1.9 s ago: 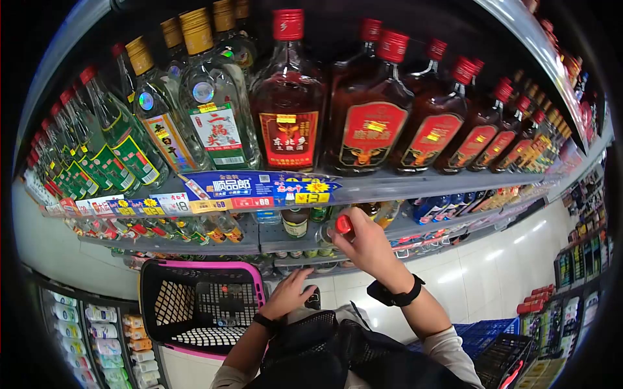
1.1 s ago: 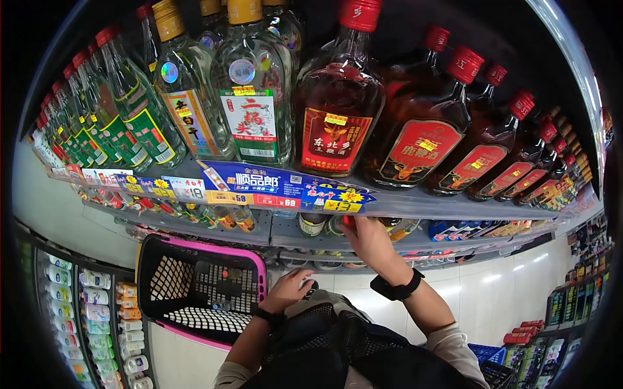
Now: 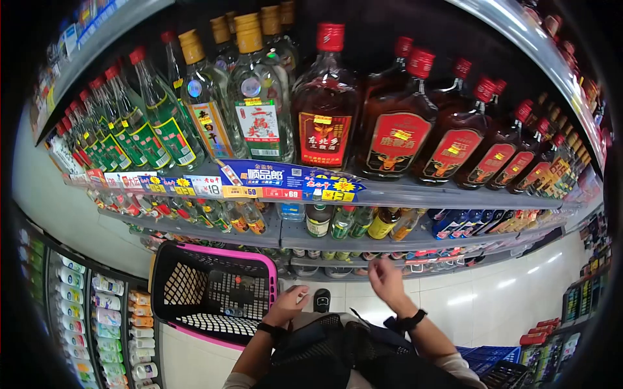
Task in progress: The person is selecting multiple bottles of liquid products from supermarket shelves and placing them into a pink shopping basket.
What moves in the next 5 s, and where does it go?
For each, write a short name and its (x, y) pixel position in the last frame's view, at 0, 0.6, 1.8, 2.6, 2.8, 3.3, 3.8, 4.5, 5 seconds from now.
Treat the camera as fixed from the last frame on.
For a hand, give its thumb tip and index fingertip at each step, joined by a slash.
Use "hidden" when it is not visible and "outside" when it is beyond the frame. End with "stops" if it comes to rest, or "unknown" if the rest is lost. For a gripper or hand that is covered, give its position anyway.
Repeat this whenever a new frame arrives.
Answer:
small clear bottle with blue cap: (232, 308) (232, 308) (232, 308) (230, 308) (229, 308) (169, 297) (131, 352) (231, 378) (279, 328)
left hand: (308, 295)/(307, 287) (271, 379)/(269, 378) outside outside outside (136, 347)/(138, 347) (129, 366)/(108, 342) outside/(215, 380) (231, 369)/(223, 355)
right hand: (370, 260)/(372, 256) (343, 373)/(346, 373) (195, 330)/(199, 332) (221, 309)/(226, 307) (222, 311)/(227, 311) (152, 301)/(162, 304) (114, 369)/(118, 360) outside (258, 362)/(278, 360)

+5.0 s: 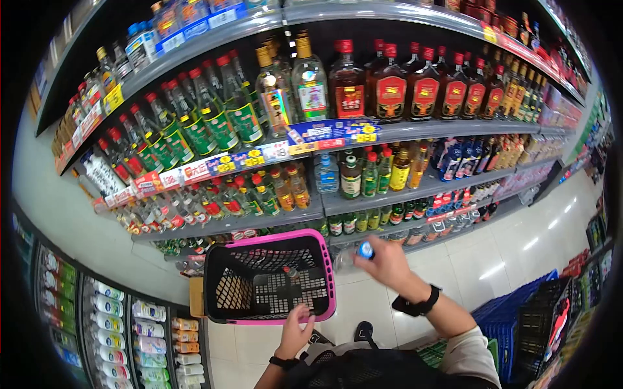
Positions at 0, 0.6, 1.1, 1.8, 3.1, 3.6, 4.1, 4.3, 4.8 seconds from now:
small clear bottle with blue cap: (352, 257) (326, 183) (332, 185) (333, 194) (331, 186) stops
clear red-capped bottle with orange label: (291, 275) (291, 275) (291, 275) (291, 275) (291, 275) (272, 283) (243, 294) (220, 313) (270, 312)
left hand: (316, 321)/(305, 307) (298, 388)/(294, 388) outside outside outside unknown
right hand: (353, 258)/(368, 252) (318, 185)/(330, 179) (324, 185)/(335, 172) (331, 189)/(341, 172) (296, 291)/(300, 292) unknown

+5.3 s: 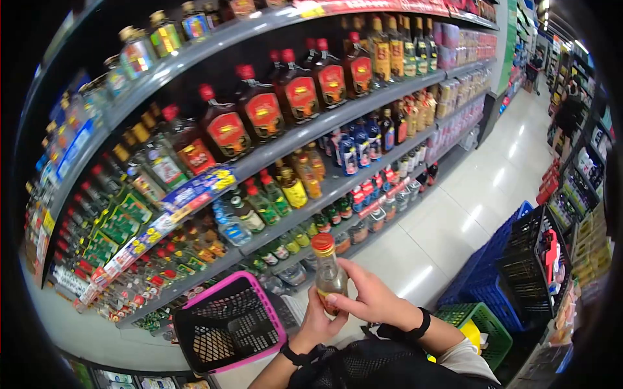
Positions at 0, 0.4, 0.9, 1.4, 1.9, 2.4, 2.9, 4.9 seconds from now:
clear red-capped bottle with orange label: (330, 277) (398, 240) (365, 194) (337, 166) (330, 178) (330, 180) (338, 182) (338, 182)
dark flat liquor bottle with red label: (224, 126) (224, 126) (224, 126) (224, 126) (224, 126) (224, 126) (224, 126) (238, 146)
left hand: (348, 311)/(327, 281) (405, 265)/(389, 240) (365, 230)/(345, 209) (333, 292)/(327, 293) (330, 281)/(330, 282) (331, 282)/(332, 283) (345, 294)/(344, 296) (367, 383)/(366, 382)
right hand: (332, 298)/(333, 260) (414, 215)/(416, 208) (364, 182)/(367, 172) (330, 157)/(330, 152) (324, 159)/(322, 156) (325, 162)/(324, 156) (384, 205)/(383, 203) (210, 123)/(206, 104)

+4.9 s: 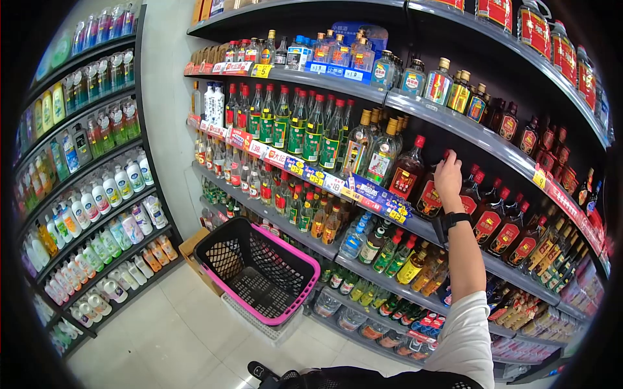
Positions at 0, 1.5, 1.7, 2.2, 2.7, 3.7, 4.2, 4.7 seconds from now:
dark flat liquor bottle with red label: (433, 191) (238, 322) (228, 303) (231, 265) (230, 284) (233, 275) stops
left hand: outside/(255, 388) (210, 326)/(206, 298) (194, 305)/(188, 284) (178, 330)/(173, 328) (153, 332)/(154, 333) (139, 278)/(141, 278) unknown
right hand: (441, 163)/(449, 152) (200, 306)/(189, 292) (199, 282)/(193, 274) (214, 247)/(220, 242) (218, 266)/(222, 264) (217, 252)/(222, 254) unknown

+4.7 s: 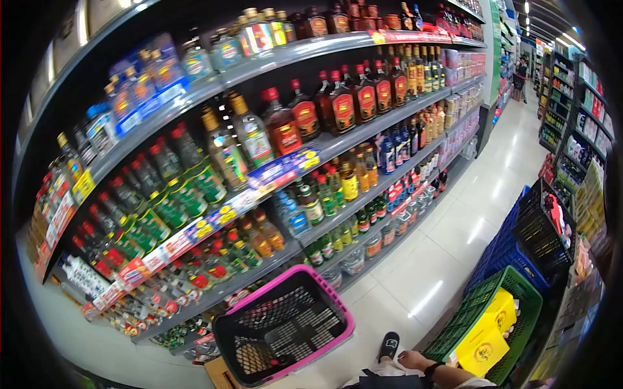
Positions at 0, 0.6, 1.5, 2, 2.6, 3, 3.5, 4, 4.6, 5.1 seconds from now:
clear red-capped bottle with orange label: (371, 168) (371, 168) (380, 163) (395, 159) (415, 154) (434, 170) (433, 228) (426, 322) (297, 351) (280, 342)
left hand: (310, 388)/(313, 383) (391, 300)/(392, 295) (388, 142)/(379, 134) (388, 143)/(383, 141) (424, 129)/(418, 122) (438, 125)/(427, 120) (460, 190)/(431, 196) (452, 323)/(421, 332) outside outside
right hand: (401, 358)/(402, 356) (453, 307)/(453, 307) (460, 244)/(458, 246) (459, 201)/(457, 202) (453, 170)/(450, 170) (454, 161)/(435, 156) (460, 213)/(438, 212) (445, 327)/(424, 330) (292, 364)/(279, 357) (268, 346)/(268, 343)

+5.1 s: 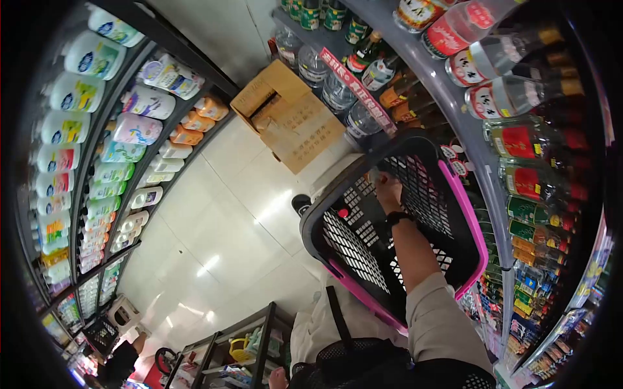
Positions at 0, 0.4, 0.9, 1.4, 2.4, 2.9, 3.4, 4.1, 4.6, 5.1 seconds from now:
clear red-capped bottle with orange label: (377, 182) (379, 182) (371, 156) stops
clear red-capped bottle with orange label: (530, 309) (530, 309) (530, 309) (530, 309) (530, 309) (530, 309) (537, 301) (530, 327) (507, 358) (493, 361)
left hand: (282, 362)/(278, 360) (258, 363)/(255, 361) (200, 293)/(202, 288) (208, 230)/(211, 229) (425, 346)/(424, 339) (506, 345)/(509, 341) (541, 325)/(551, 315) (536, 348)/(540, 345) (522, 380)/(530, 372) (505, 385)/(516, 375)
right hand: (377, 180)/(381, 175) (370, 168)/(375, 165) (372, 211)/(376, 207) (391, 315)/(391, 311) (390, 358)/(387, 355) (390, 359)/(390, 354) (447, 346)/(446, 342) (490, 351)/(492, 347) (504, 374)/(515, 362) (498, 380)/(496, 373)

